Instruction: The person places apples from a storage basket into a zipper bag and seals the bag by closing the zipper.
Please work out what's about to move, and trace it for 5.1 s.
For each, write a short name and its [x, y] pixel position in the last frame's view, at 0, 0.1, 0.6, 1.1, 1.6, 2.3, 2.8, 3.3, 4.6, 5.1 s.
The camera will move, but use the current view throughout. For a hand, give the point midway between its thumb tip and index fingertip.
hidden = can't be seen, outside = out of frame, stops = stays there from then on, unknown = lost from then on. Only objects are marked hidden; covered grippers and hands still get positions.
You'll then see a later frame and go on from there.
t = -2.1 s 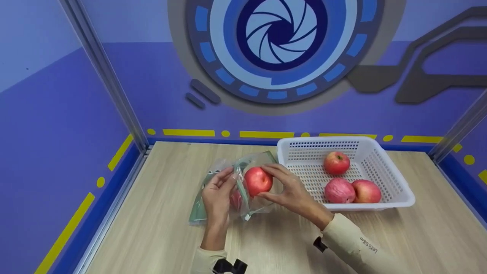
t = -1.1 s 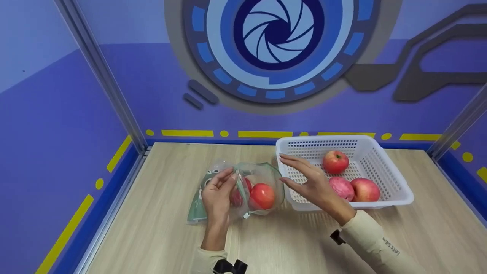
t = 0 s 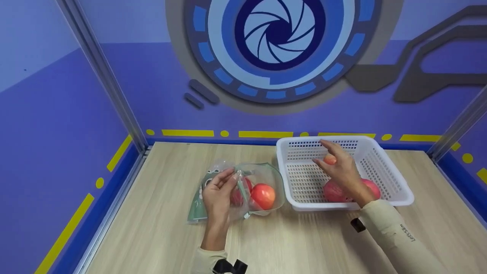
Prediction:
red and yellow apple: [331, 160] [331, 160] [331, 160] [333, 161] [333, 162] [332, 164] [330, 166] [324, 159] [271, 180] [264, 183]
right hand: [319, 153] [321, 153] [330, 152] [338, 154] [338, 158] [334, 163] [332, 165] [327, 158] [278, 182] [270, 185]

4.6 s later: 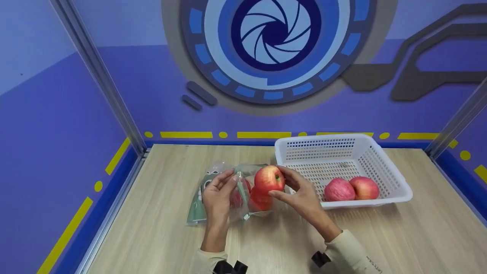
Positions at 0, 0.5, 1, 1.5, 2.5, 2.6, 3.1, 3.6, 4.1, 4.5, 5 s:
clear zipper bag with green print: [237, 192] [237, 192] [236, 192] [235, 193] [237, 193] [237, 192] [237, 193] [234, 191] [236, 184] [239, 171] [239, 174]
red and yellow apple: [269, 180] [262, 184] [257, 185] [253, 183] [247, 188] [247, 188] [247, 188] [239, 190] [242, 179] [247, 183] [251, 189]
left hand: [237, 177] [237, 177] [238, 177] [239, 177] [237, 177] [237, 177] [241, 190] [244, 219] [233, 195] [221, 179] [235, 182]
right hand: [276, 183] [268, 185] [261, 186] [254, 186] [271, 170] [268, 171] [266, 168] [267, 163] [273, 158] [276, 145] [278, 148]

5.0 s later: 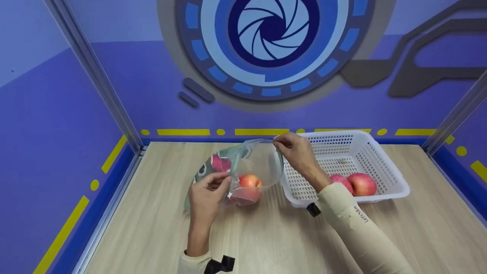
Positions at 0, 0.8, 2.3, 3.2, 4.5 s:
red and yellow apple: [250, 186] [254, 195] stops
pink striped apple: [340, 183] [340, 183] [340, 183] [335, 187] [319, 173]
left hand: [233, 180] [241, 183] stops
right hand: [276, 146] [288, 154] [333, 172] [334, 186] [322, 171]

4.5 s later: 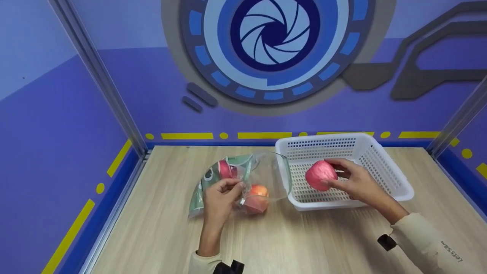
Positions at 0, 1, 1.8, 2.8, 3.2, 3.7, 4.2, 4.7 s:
pink striped apple: [321, 175] [291, 169] [264, 173] [263, 177] [268, 179] stops
right hand: [325, 174] [301, 168] [269, 174] [274, 179] [304, 173] [335, 171] [354, 174] [364, 177]

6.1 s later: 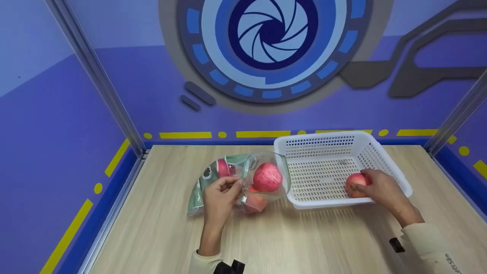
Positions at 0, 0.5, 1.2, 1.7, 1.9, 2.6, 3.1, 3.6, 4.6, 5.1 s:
red and yellow apple: [256, 199] [256, 199] [256, 199] [256, 199] [256, 199] [256, 199] [256, 199] [256, 199] [256, 199] [244, 188]
pink striped apple: [267, 177] [267, 177] [267, 177] [267, 177] [267, 177] [267, 177] [267, 177] [267, 177] [267, 177] [253, 165]
pink-red apple with yellow patch: [358, 186] [357, 184] [345, 171] [309, 167] [299, 165] [268, 173] [261, 175] [257, 181] [237, 187] [228, 184]
left hand: [244, 184] [244, 184] [244, 184] [246, 184] [246, 184] [247, 184] [247, 184] [247, 183] [232, 181] [222, 180]
right hand: [359, 182] [358, 179] [348, 169] [315, 166] [305, 165] [276, 172] [264, 180] [258, 186] [276, 167] [280, 147]

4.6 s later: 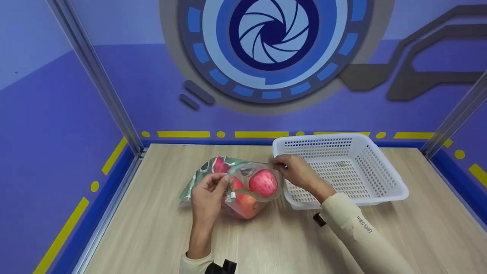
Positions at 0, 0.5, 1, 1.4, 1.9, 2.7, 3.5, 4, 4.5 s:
clear zipper bag with green print: [239, 185] [241, 170] [237, 170] [238, 163] [241, 158] [239, 127] [241, 153] [240, 161] [241, 166]
red and yellow apple: [247, 205] [244, 187] [246, 188] [246, 180] [245, 170] [243, 144] [240, 166] [236, 177] [236, 177]
pink striped apple: [263, 183] [253, 164] [254, 162] [253, 154] [253, 151] [257, 129] [259, 149] stops
pink-red apple with yellow patch: [236, 186] [227, 183] [227, 185] hidden hidden hidden hidden hidden hidden
left hand: [231, 180] [221, 179] [211, 192] [208, 172] [213, 151] [201, 99] [202, 146] [192, 172] [191, 178]
right hand: [275, 167] [279, 147] [278, 144] [278, 137] [283, 134] [278, 87] [285, 143] [282, 178] [286, 189]

